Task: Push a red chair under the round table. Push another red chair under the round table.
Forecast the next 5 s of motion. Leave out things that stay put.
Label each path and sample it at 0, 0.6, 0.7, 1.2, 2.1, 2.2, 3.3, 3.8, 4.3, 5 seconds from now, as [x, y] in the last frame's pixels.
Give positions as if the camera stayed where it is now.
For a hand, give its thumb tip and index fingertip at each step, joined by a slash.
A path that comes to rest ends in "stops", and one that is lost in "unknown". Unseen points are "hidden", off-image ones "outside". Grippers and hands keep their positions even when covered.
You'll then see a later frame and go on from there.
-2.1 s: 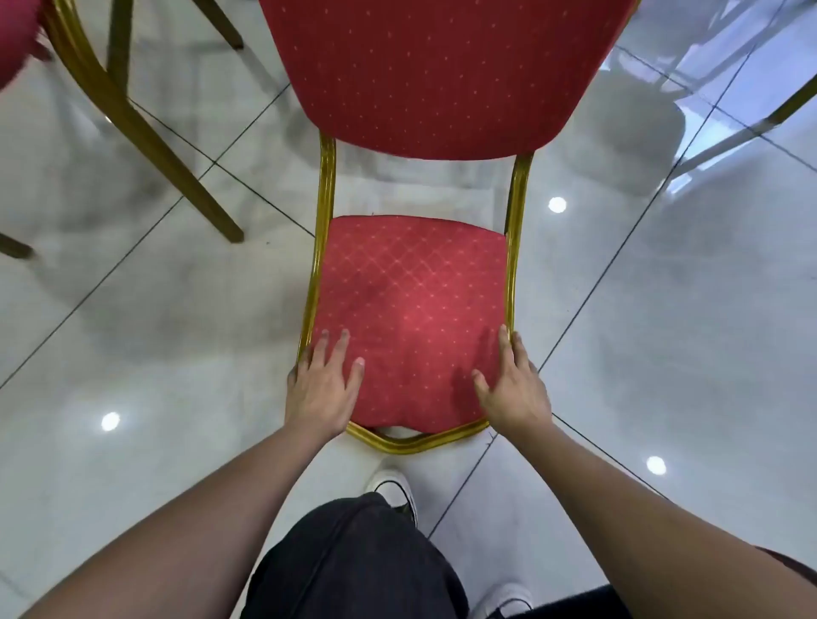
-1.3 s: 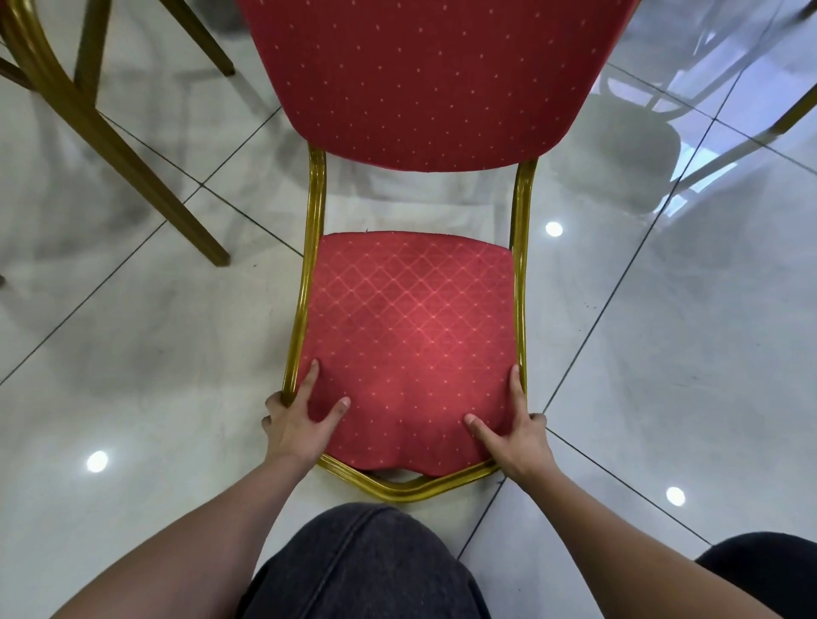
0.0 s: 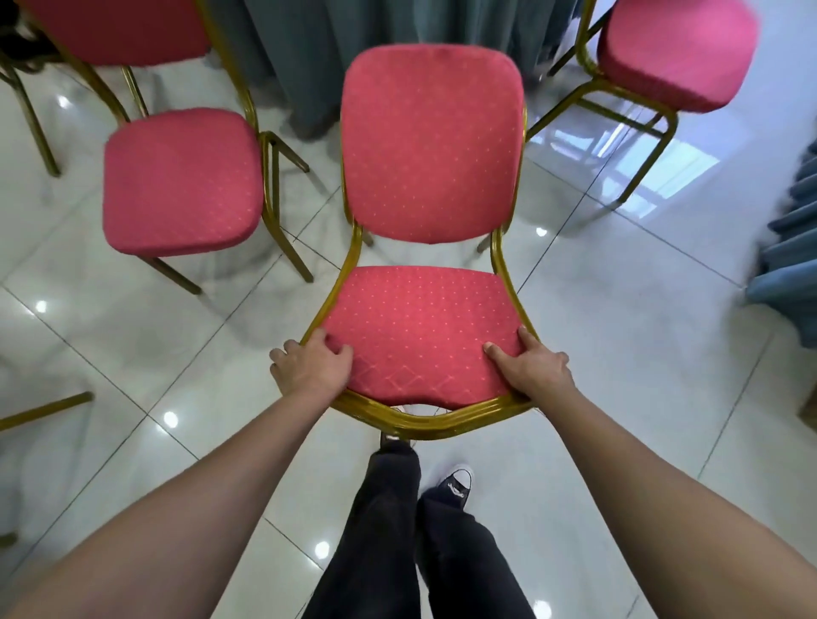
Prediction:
red chair with gold frame: [430, 211] [428, 98] [420, 74] [424, 2] outside outside outside [415, 87] stops
left hand: [345, 337]/[325, 332] [368, 236]/[370, 211] [368, 210]/[371, 184] [387, 76]/[376, 64] outside outside outside outside outside outside
right hand: [487, 335]/[525, 324] [525, 230]/[532, 229] [516, 210]/[522, 198] [527, 76]/[533, 72] outside outside outside outside outside outside

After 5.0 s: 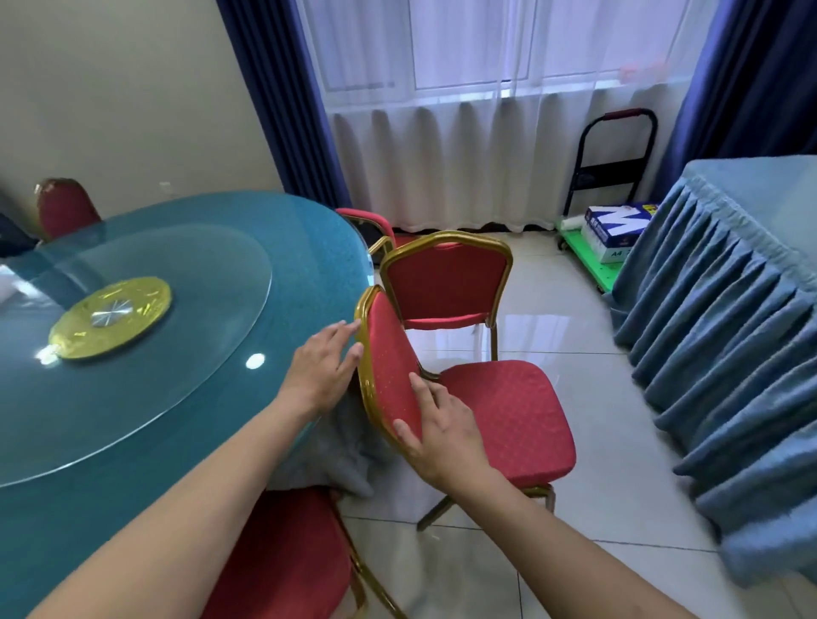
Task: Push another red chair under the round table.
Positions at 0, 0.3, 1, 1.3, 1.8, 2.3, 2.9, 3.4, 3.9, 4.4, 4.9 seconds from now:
red chair with gold frame: [492, 415] [489, 415] [491, 419] [496, 421] [513, 434] [521, 451] [519, 494] [522, 489] [541, 486] [571, 500] [546, 468]
left hand: [359, 343]/[357, 319] [373, 320]/[375, 299] [372, 327]/[375, 303] [382, 322]/[387, 310] [408, 358]/[408, 372] [428, 437]/[431, 457] [507, 594]/[498, 602] [527, 608]/[500, 553] [628, 600]/[595, 562] [738, 618]/[690, 592] [678, 530]/[626, 525]
right hand: [395, 415]/[414, 368] [365, 396]/[387, 352] [365, 382]/[375, 335] [376, 400]/[382, 347] [442, 463]/[430, 406] [539, 557]/[503, 497] outside/[644, 610] [683, 606]/[656, 585] [788, 539]/[739, 507] [808, 497]/[748, 457] [713, 419]/[671, 405]

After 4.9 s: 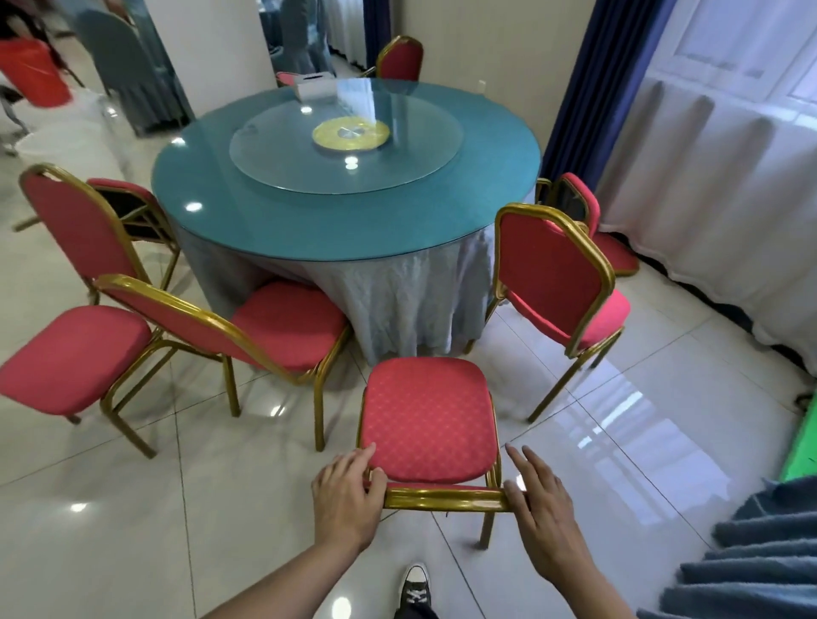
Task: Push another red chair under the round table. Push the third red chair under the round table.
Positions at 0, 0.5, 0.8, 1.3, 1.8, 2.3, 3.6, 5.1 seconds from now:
red chair with gold frame: [428, 424] [428, 373] [427, 348] [423, 315] [414, 302] [412, 299] [434, 293] [434, 293]
left hand: [378, 465]/[376, 445] [392, 374]/[386, 361] [397, 341]/[390, 328] [396, 285]/[386, 283] [381, 260]/[375, 256] [379, 247]/[371, 244] [455, 209]/[461, 202] [537, 211]/[540, 219]
right hand: [511, 480]/[506, 446] [505, 374]/[501, 351] [500, 331]/[495, 313] [484, 274]/[479, 266] [465, 249]/[461, 244] [460, 235]/[458, 232] [556, 195]/[567, 179] [611, 256]/[618, 261]

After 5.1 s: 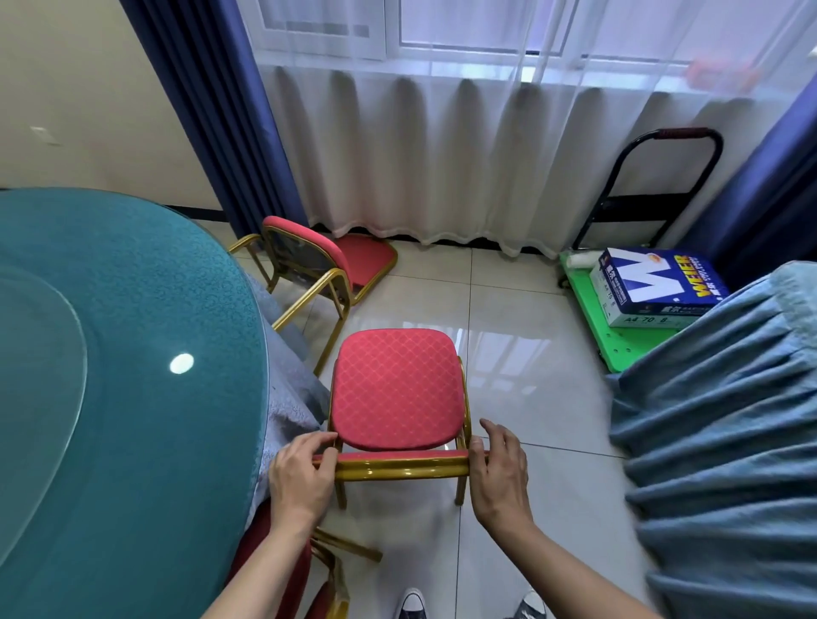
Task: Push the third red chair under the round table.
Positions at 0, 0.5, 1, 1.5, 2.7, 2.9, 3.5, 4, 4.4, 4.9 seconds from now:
red chair with gold frame: [398, 396] [418, 401] [421, 416] [414, 395] [431, 392] [428, 390] [397, 389] [362, 392] [338, 398] [316, 398]
left hand: [332, 448]/[340, 436] [407, 469]/[397, 453] [470, 501]/[452, 487] [487, 442]/[463, 439] [576, 386]/[551, 385] [577, 370]/[544, 383] [526, 358]/[500, 367] [466, 358]/[441, 367] [431, 373]/[405, 377] [400, 352]/[373, 358]
right hand: [480, 439]/[482, 421] [537, 426]/[529, 399] [570, 415]/[549, 386] [565, 348]/[536, 332] [567, 274]/[537, 272] [559, 270]/[529, 269] [513, 256]/[483, 263] [458, 254]/[431, 259] [425, 266]/[402, 267] [383, 253]/[363, 257]

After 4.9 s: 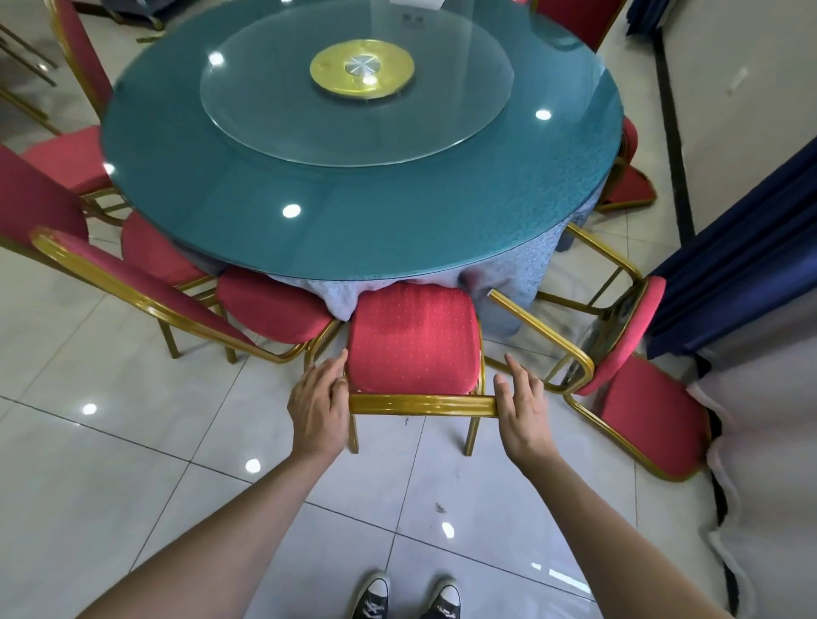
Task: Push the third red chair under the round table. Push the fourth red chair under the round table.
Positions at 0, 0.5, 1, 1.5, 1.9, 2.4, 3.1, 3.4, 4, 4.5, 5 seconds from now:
red chair with gold frame: [415, 347] [412, 334] [412, 330] [415, 331] [405, 333] stops
left hand: [336, 378]/[345, 353] [341, 353]/[349, 327] [342, 336]/[349, 313] [396, 324]/[389, 303] [507, 329]/[499, 304] [725, 368]/[696, 336] outside outside outside/[799, 303] [786, 380]/[752, 361] [699, 416]/[679, 400]
right hand: [502, 376]/[507, 355] [501, 351]/[504, 333] [499, 338]/[499, 320] [511, 331]/[511, 307] [617, 328]/[618, 302] outside outside outside outside [803, 340]/[789, 327] [706, 380]/[699, 369]

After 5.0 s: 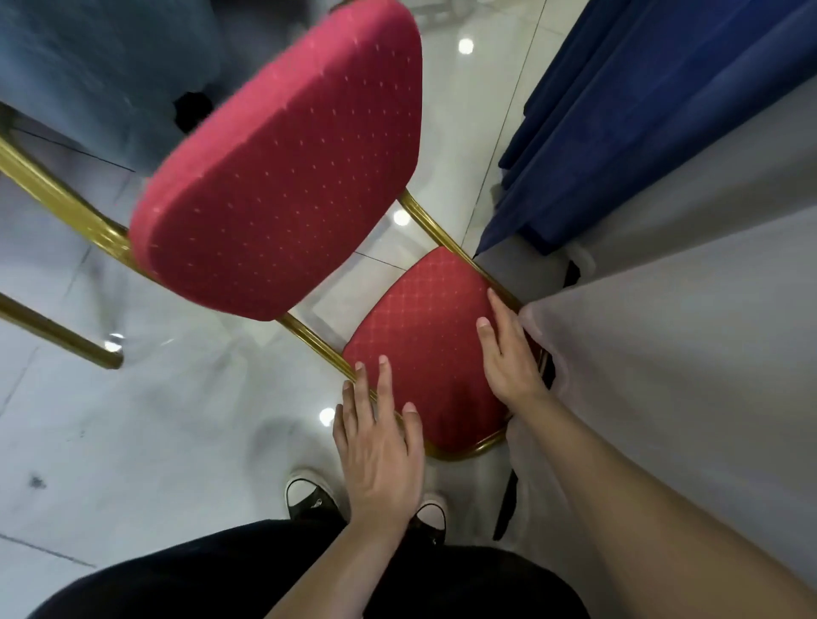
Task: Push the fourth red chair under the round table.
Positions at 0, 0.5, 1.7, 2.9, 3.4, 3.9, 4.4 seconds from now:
red chair with gold frame: [325, 223] [319, 249] [312, 266] [88, 49] hidden hidden hidden
left hand: [406, 403]/[381, 359] [402, 380]/[380, 354] [388, 396]/[356, 371] outside/[82, 578] unknown
right hand: [483, 313]/[492, 285] [480, 300]/[495, 275] [484, 330]/[502, 307] [686, 383]/[739, 358] unknown

